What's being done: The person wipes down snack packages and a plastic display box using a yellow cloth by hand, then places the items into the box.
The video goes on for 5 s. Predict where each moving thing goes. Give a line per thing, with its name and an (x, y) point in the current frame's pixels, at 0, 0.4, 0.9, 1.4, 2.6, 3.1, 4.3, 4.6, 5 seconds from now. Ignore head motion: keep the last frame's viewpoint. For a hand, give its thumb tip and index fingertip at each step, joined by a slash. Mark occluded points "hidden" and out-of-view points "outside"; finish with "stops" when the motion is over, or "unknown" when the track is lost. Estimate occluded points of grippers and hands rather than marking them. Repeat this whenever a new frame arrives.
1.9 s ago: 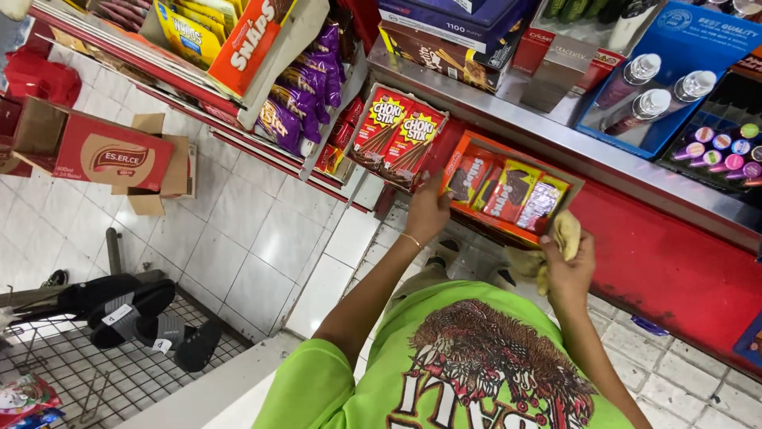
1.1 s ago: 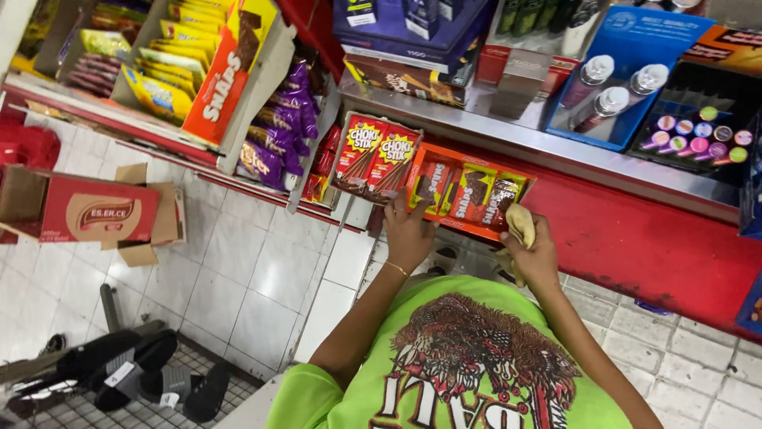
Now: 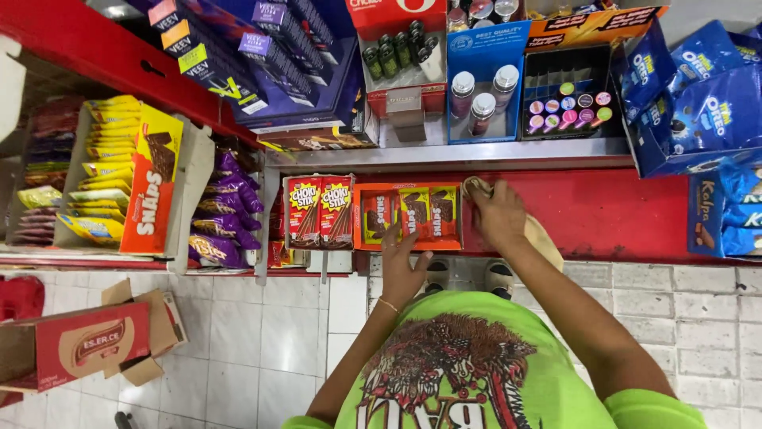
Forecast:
yellow cloth: (524, 229) (574, 238) (601, 228) (598, 260) (587, 171) (544, 202) (653, 294) outside outside
blue mini Oreo packet: (641, 72) (641, 72) (641, 72) (641, 72) (641, 72) (641, 72) (641, 72) (641, 72) (619, 116)
left hand: (430, 253)/(419, 234) (426, 253)/(419, 236) (433, 253)/(428, 236) (435, 258)/(433, 240) (410, 236)/(410, 228) (384, 234)/(385, 229) (513, 235)/(513, 228) (707, 186)/(710, 175) (666, 149)/(619, 149)
right hand: (478, 203)/(471, 187) (616, 212)/(631, 179) (644, 215)/(670, 194) (599, 245)/(599, 238) (573, 192)/(573, 166) (546, 210)/(540, 201) (672, 298)/(653, 287) outside outside

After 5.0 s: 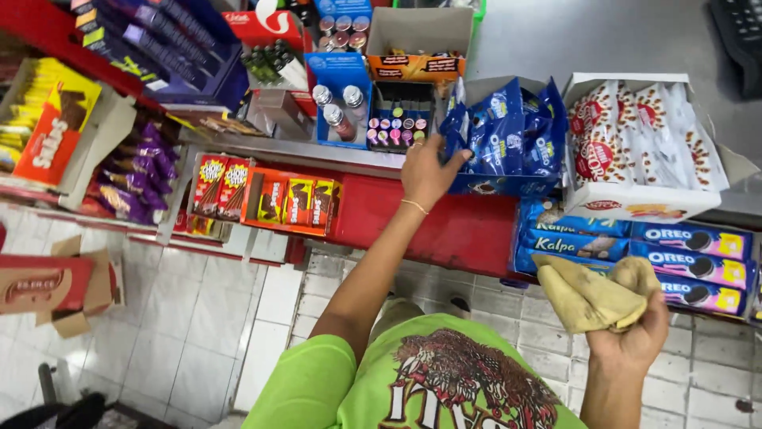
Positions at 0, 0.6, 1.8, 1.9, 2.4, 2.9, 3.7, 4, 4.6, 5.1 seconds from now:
yellow cloth: (595, 293) (564, 275) (453, 262) (435, 271) (413, 259) (437, 252) (387, 259) (408, 255) (452, 277) (497, 291)
blue mini Oreo packet: (454, 125) (432, 140) (403, 256) (402, 253) (380, 254) (383, 260) (371, 233) (365, 229) (372, 197) (347, 200)
left hand: (468, 152)/(441, 152) (396, 149)/(403, 146) (376, 232)/(380, 233) (388, 227)/(389, 220) (352, 224)/(400, 229) (367, 237)/(391, 251) (347, 216)/(382, 225) (343, 210)/(371, 220) (380, 198)/(353, 176) (477, 131)/(466, 106)
right hand: (659, 291)/(638, 263) (586, 282)/(628, 253) (471, 244)/(465, 228) (449, 250)/(446, 231) (395, 272)/(411, 241) (436, 256)/(438, 233) (392, 272)/(386, 256) (407, 265)/(405, 251) (475, 284)/(490, 270) (507, 291)/(521, 269)

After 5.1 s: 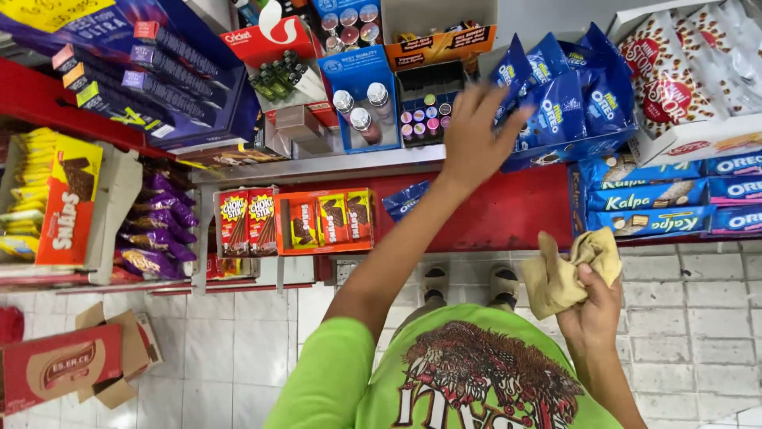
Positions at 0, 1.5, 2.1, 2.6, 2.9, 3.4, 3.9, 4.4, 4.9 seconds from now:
yellow cloth: (569, 274) (578, 227) (547, 209) (495, 272) (548, 250) (580, 224) (522, 208) (581, 160) (537, 166)
blue mini Oreo packet: (510, 79) (488, 226) (506, 242) (492, 214) (484, 220) (505, 203) (490, 170) (487, 193) (489, 208)
left hand: (530, 113)/(508, 88) (446, 228)/(466, 263) (480, 229)/(489, 261) (430, 215)/(473, 227) (426, 223)/(461, 225) (460, 191)/(454, 178) (465, 176)/(483, 181) (462, 181)/(475, 189) (458, 195)/(471, 209)
right hand: (582, 273)/(590, 246) (585, 224)/(605, 188) (537, 221)/(543, 190) (506, 284)/(490, 263) (543, 254)/(548, 231) (550, 233)/(601, 204) (502, 222)/(523, 182) (564, 160)/(589, 133) (515, 177)/(526, 145)

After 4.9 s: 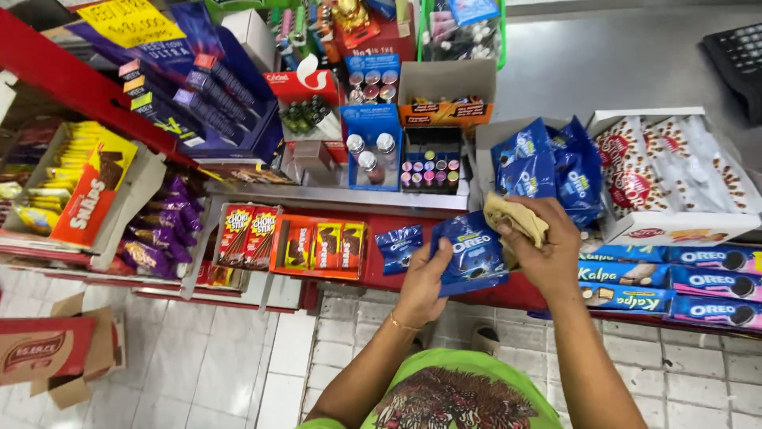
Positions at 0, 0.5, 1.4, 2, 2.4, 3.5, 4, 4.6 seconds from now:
yellow cloth: (514, 220) (485, 277) (522, 269) (553, 289) (599, 301) (558, 306) (579, 301) (533, 261)
blue mini Oreo packet: (469, 251) (452, 240) (458, 288) (406, 257) (391, 252) stops
blue mini Oreo packet: (526, 179) (526, 179) (526, 179) (526, 179) (526, 179) (519, 185) (506, 210) (456, 278)
left hand: (444, 238)/(454, 251) (429, 232)/(440, 240) (439, 281)/(450, 285) (398, 256)/(378, 232) (475, 215)/(473, 205) (511, 189)/(507, 161) (485, 188)/(502, 174) (423, 264)/(450, 255)
right hand: (496, 228)/(506, 200) (498, 282)/(482, 270) (532, 280)/(522, 246) (555, 298)/(567, 266) (627, 306)/(642, 281) (576, 309)/(588, 281) (589, 296)/(613, 276) (523, 258)/(534, 239)

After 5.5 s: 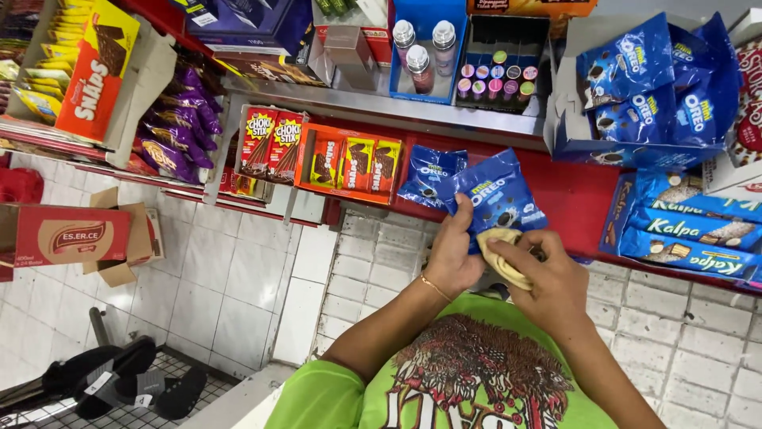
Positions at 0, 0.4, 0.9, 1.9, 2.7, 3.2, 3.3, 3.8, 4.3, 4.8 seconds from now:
yellow cloth: (504, 255) (562, 249) (511, 239) (531, 240) (514, 228) (543, 228) (537, 237) (510, 248) (505, 256) (522, 225)
blue mini Oreo packet: (494, 197) (497, 199) (487, 214) (497, 248) (483, 212) (511, 197) (512, 198) (509, 198) (489, 192) (487, 224)
left hand: (461, 192)/(483, 198) (477, 191)/(481, 192) (457, 200)/(495, 211) (477, 203)/(516, 219) (450, 171)/(484, 193) (487, 207)/(484, 174) (511, 221)/(473, 172) (488, 206)/(473, 204) (444, 179)/(464, 182) (471, 205)/(478, 233)
right hand: (511, 266)/(492, 248) (571, 235)/(585, 209) (492, 247)/(508, 218) (533, 249)/(525, 232) (510, 260)/(493, 262) (525, 233)/(571, 195) (525, 228)/(565, 190) (532, 221)/(552, 199) (504, 228)/(526, 209) (515, 210)/(522, 190)

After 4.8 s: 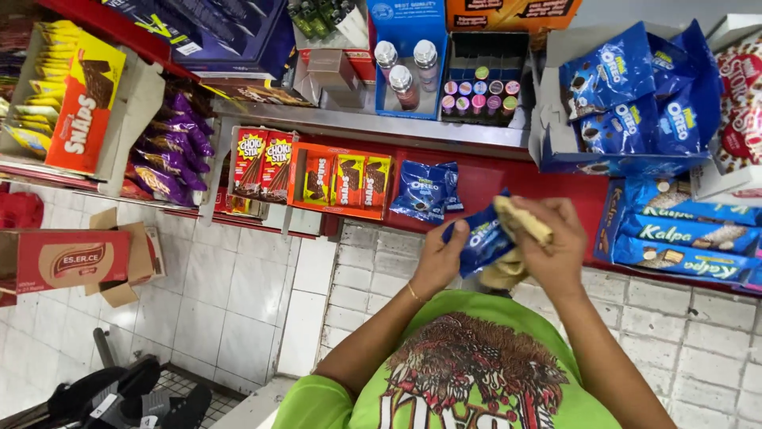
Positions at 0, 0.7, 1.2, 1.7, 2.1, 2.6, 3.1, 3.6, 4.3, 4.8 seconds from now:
yellow cloth: (518, 236) (545, 257) (592, 265) (624, 280) (609, 277) (605, 241) (539, 221) (526, 236) (539, 224) (489, 260)
blue mini Oreo packet: (482, 237) (453, 200) (519, 187) stops
blue mini Oreo packet: (607, 73) (607, 73) (607, 73) (621, 56) (621, 67) (547, 184) (488, 217) (470, 193) (491, 189) (481, 198)
left hand: (465, 219)/(473, 246) (456, 200)/(448, 191) (522, 153)/(526, 145) (606, 109)/(624, 55) (625, 68)/(608, 57) (508, 178)/(514, 202) (449, 208)/(464, 220) (429, 185)/(445, 191) (456, 173)/(458, 145) (436, 170)/(471, 157)
right hand: (510, 221)/(517, 201) (540, 252)/(544, 233) (579, 261)/(596, 241) (612, 274)/(636, 257) (597, 271)/(618, 252) (593, 241)/(616, 216) (526, 212)/(535, 194) (526, 242)/(520, 229) (521, 227)/(541, 197) (481, 275)/(470, 255)

